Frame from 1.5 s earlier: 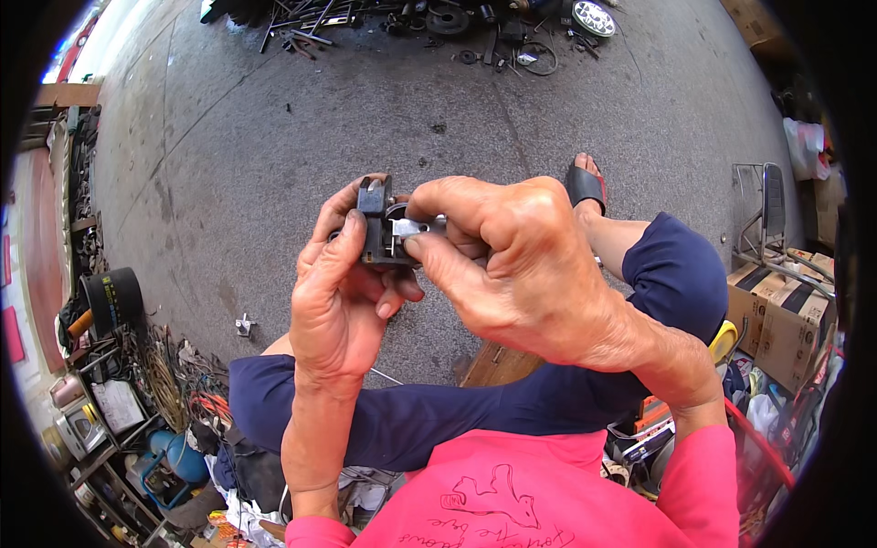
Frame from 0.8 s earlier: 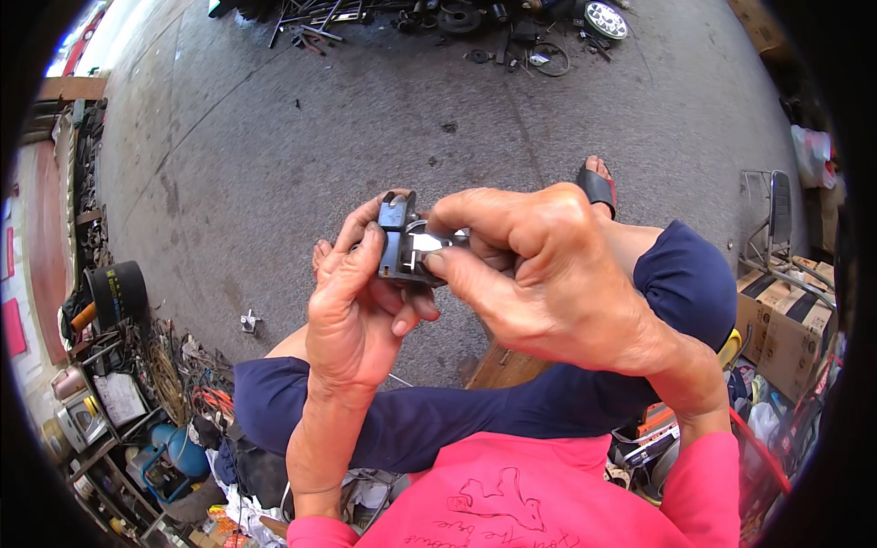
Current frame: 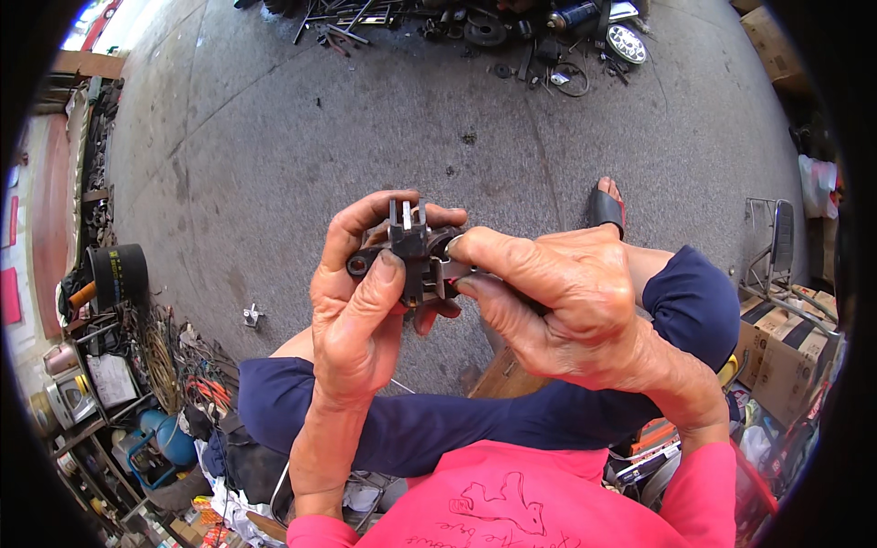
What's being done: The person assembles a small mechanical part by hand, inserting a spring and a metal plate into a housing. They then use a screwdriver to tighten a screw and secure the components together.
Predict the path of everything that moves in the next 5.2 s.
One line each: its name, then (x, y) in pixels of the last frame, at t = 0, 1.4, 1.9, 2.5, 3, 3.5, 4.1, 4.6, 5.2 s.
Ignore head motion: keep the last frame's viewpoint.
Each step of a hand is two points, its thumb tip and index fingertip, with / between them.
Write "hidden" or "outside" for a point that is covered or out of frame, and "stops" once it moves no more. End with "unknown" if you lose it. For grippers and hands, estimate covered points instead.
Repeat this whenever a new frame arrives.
black plastic housing: (408, 258) (424, 259) (434, 259) (445, 285) (469, 262) (463, 271) (461, 267) (461, 280) (464, 289)
bent silver metal plate: (449, 273) (452, 256) (465, 248) (487, 214) (522, 167) (499, 178) (513, 173) (516, 181) (514, 207)
small coil spring: hidden hidden hidden (448, 291) (496, 255) (489, 265) (477, 251) (468, 274) (462, 284)
screwdriver: hidden hidden hidden (547, 292) (558, 272) (543, 276) (559, 270) (564, 274) (599, 263)
left hand: (383, 253)/(399, 194) (396, 239)/(418, 207) (395, 238)/(424, 211) (381, 240)/(427, 208) (425, 253)/(437, 221) (415, 265)/(433, 225) (412, 318)/(417, 246) (394, 316)/(433, 223) (382, 291)/(461, 232)
right hand: (475, 292)/(468, 248) (475, 268)/(465, 242) (484, 263)/(479, 237) (511, 220)/(506, 192) (548, 175)/(537, 161) (522, 179)/(518, 174) (540, 175)/(531, 171) (542, 185)/(535, 171) (540, 208)/(534, 189)

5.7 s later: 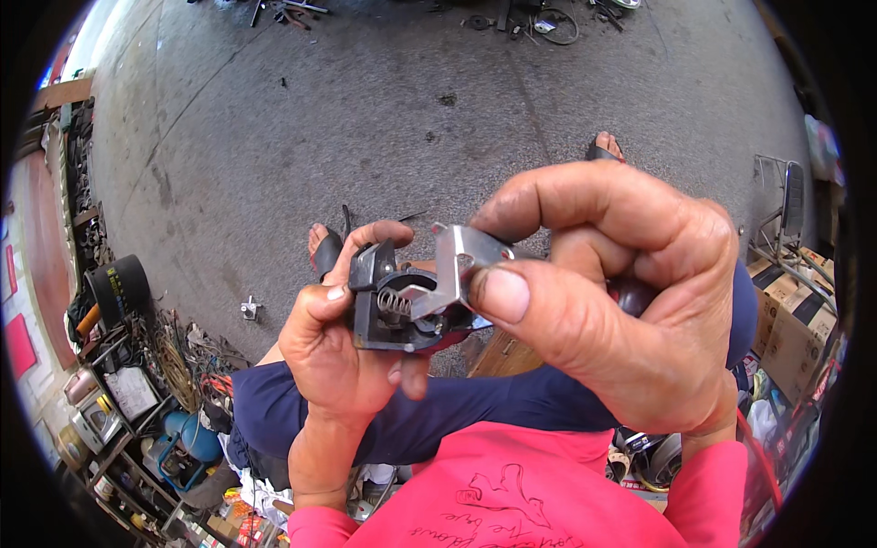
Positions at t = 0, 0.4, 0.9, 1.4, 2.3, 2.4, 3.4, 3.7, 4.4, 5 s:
black plastic housing: (395, 304) (399, 302) (405, 297) (423, 294) (427, 311) (429, 307) (410, 307) (404, 305) (409, 309) (406, 311)
bent silver metal plate: (460, 266) (443, 250) (418, 261) (421, 257) (446, 223) (457, 208) (438, 261) (436, 290) (438, 317) (451, 316)
small coil spring: (395, 301) (394, 292) (413, 289) (441, 281) (448, 299) (446, 297) (437, 303) (434, 308) (426, 319) (428, 322)
screwdriver: (628, 296) (615, 286) (578, 289) (550, 317) (508, 355) (508, 350) (567, 281) hidden hidden hidden
left hand: (318, 292)/(392, 236) (325, 272)/(396, 222) (336, 263)/(398, 225) (362, 267)/(404, 227) (365, 277)/(417, 242) (365, 277)/(416, 242) (356, 282)/(394, 240) (354, 297)/(391, 237) (363, 305)/(399, 244) (374, 306)/(404, 252)
right hand: (484, 282)/(502, 221) (474, 270)/(481, 214) (447, 281)/(453, 234) (442, 264)/(450, 242) (475, 193)/(511, 231) (486, 167)/(524, 218) (458, 270)/(464, 238) (476, 296)/(467, 269) (477, 315)/(458, 297) (489, 316)/(463, 304)

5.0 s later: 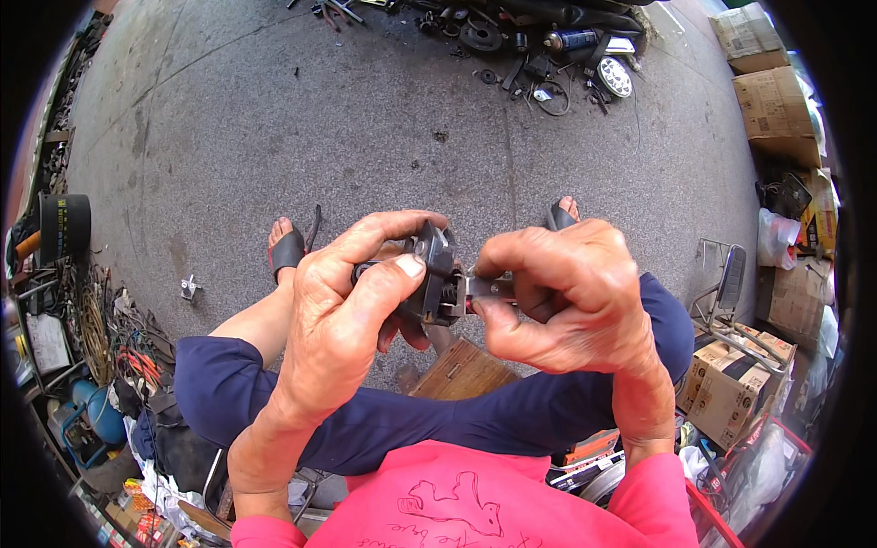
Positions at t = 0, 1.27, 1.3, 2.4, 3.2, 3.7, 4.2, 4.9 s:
black plastic housing: (430, 279) (420, 276) (422, 278) (443, 257) (443, 253) (441, 250) (434, 252) (428, 256)
bent silver metal plate: (471, 289) (445, 301) (447, 304) (478, 272) (469, 258) (474, 247) stops
screwdriver: hidden (561, 241) (563, 240) (587, 294) (581, 298) (577, 280) (577, 274) (576, 266)
left hand: (409, 264)/(435, 229) (420, 314)/(410, 220) (417, 317)/(408, 222) (468, 317)/(427, 213) (448, 303)/(420, 215) (454, 300)/(427, 209) (449, 299)/(422, 208) (435, 304)/(417, 221)
right hand: (500, 296)/(492, 274) (480, 322)/(473, 290) (482, 327)/(475, 293) (511, 282)/(516, 269) (497, 276)/(512, 270) (502, 245)/(506, 251) (503, 224)/(497, 234) (500, 236)/(503, 242)

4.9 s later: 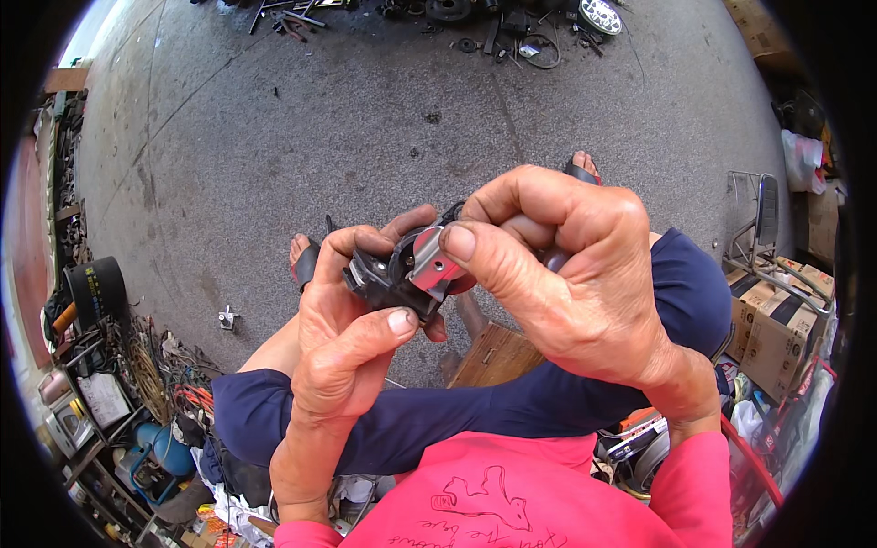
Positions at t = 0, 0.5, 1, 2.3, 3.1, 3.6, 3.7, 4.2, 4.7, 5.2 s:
black plastic housing: (397, 271) (392, 277) (368, 269) (357, 338) (385, 328) (361, 304) (368, 287) (353, 295) (356, 299) (362, 297)
bent silver metal plate: (433, 260) (415, 281) (398, 286) (390, 335) (407, 332) (394, 292) (395, 280) (398, 304) (390, 310) (400, 313)
screwdriver: (555, 259) (537, 281) hidden hidden (566, 256) hidden hidden hidden hidden hidden
left hand: (410, 321)/(383, 234) (413, 321)/(374, 241) (414, 322)/(331, 286) (351, 252)/(384, 260) (383, 240)/(399, 284) (316, 261)/(377, 235) (323, 297)/(369, 220) (332, 342)/(358, 202) (302, 346)/(375, 214) (358, 349)/(381, 213)
right hand: (453, 243)/(466, 245) (439, 273)/(445, 268) (448, 291)/(438, 265) (431, 347)/(439, 333) (445, 342)/(450, 339) (423, 307)/(418, 279) (420, 295)/(420, 268) (418, 318)/(422, 302) (413, 325)/(420, 311) (416, 330)/(425, 322)

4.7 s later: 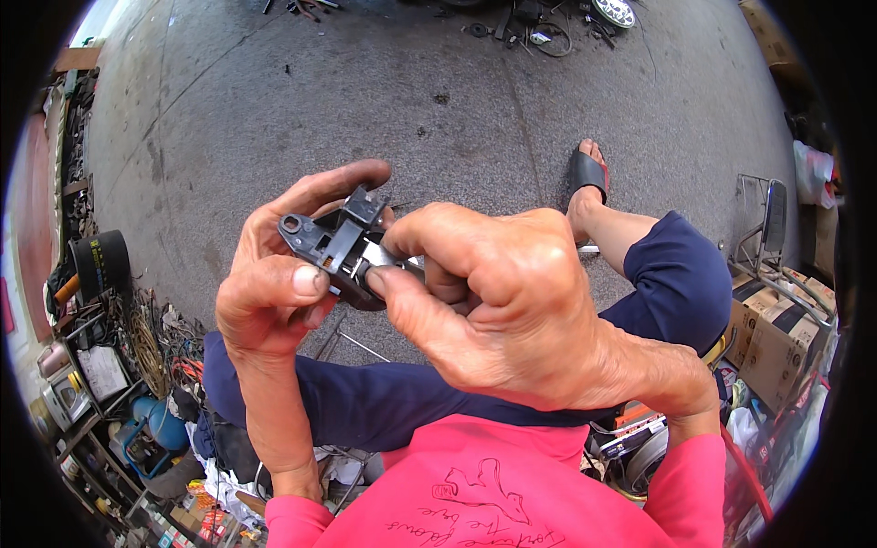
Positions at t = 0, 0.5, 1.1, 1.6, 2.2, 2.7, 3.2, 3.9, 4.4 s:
black plastic housing: (343, 247) (350, 249) (313, 238) (287, 248) (334, 236) (334, 245) (356, 219) (337, 245) (342, 167)
bent silver metal plate: (375, 259) (385, 263) (358, 259) (337, 254) (350, 266) (339, 280) (348, 251) (316, 283) (353, 201)
left hand: (282, 284)/(369, 170) (340, 297)/(377, 172) (331, 249)/(311, 164) (302, 268)/(251, 172) (332, 283)/(317, 194) (347, 305)/(341, 199) (317, 271)/(342, 163) (346, 318)/(308, 204) (322, 193)/(315, 138)
right hand: (398, 277)/(405, 261) (401, 284)/(409, 273) (404, 274)/(375, 259) (359, 273)/(383, 273) (410, 286)/(420, 254) (397, 305)/(400, 232) (380, 275)/(401, 203) (370, 298)/(386, 239) (374, 225)/(377, 198)

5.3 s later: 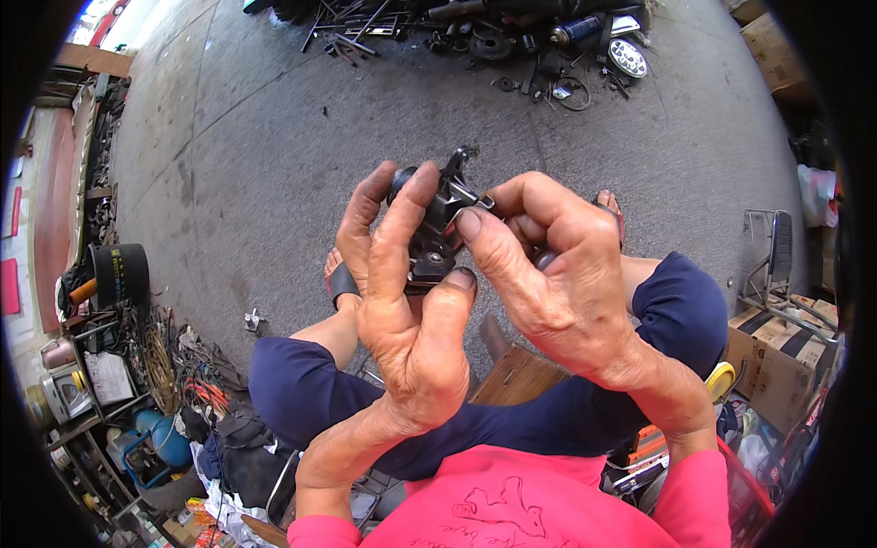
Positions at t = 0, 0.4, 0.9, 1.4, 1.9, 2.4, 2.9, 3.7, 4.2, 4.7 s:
black plastic housing: (436, 226) (435, 229) (435, 243) (427, 234) (436, 241) (438, 293) (393, 274) (386, 233) (397, 212) (410, 260)
bent silver metal plate: (469, 205) (466, 223) (452, 256) (438, 270) (438, 264) (458, 257) (441, 287) (419, 172) (416, 153) (455, 153)
screwdriver: (544, 259) (539, 263) (531, 295) (538, 298) (545, 301) hidden hidden hidden hidden (534, 252)
left hand: (447, 279)/(420, 178) (442, 275)/(427, 184) (426, 297)/(431, 204) (463, 293)/(411, 194) (493, 282)/(434, 198) (452, 263)/(450, 235) (400, 324)/(398, 177) (324, 114)/(397, 162) (345, 108)/(428, 150) (364, 155)/(453, 184)
right hand: (472, 223)/(492, 225) (468, 238)/(503, 249) (460, 278)/(497, 273) (461, 298)/(490, 292) (461, 286)/(504, 292) (490, 261)/(492, 258) (471, 320)/(488, 278) (405, 218)/(453, 216) (436, 166)/(429, 129) (490, 111)/(493, 120)

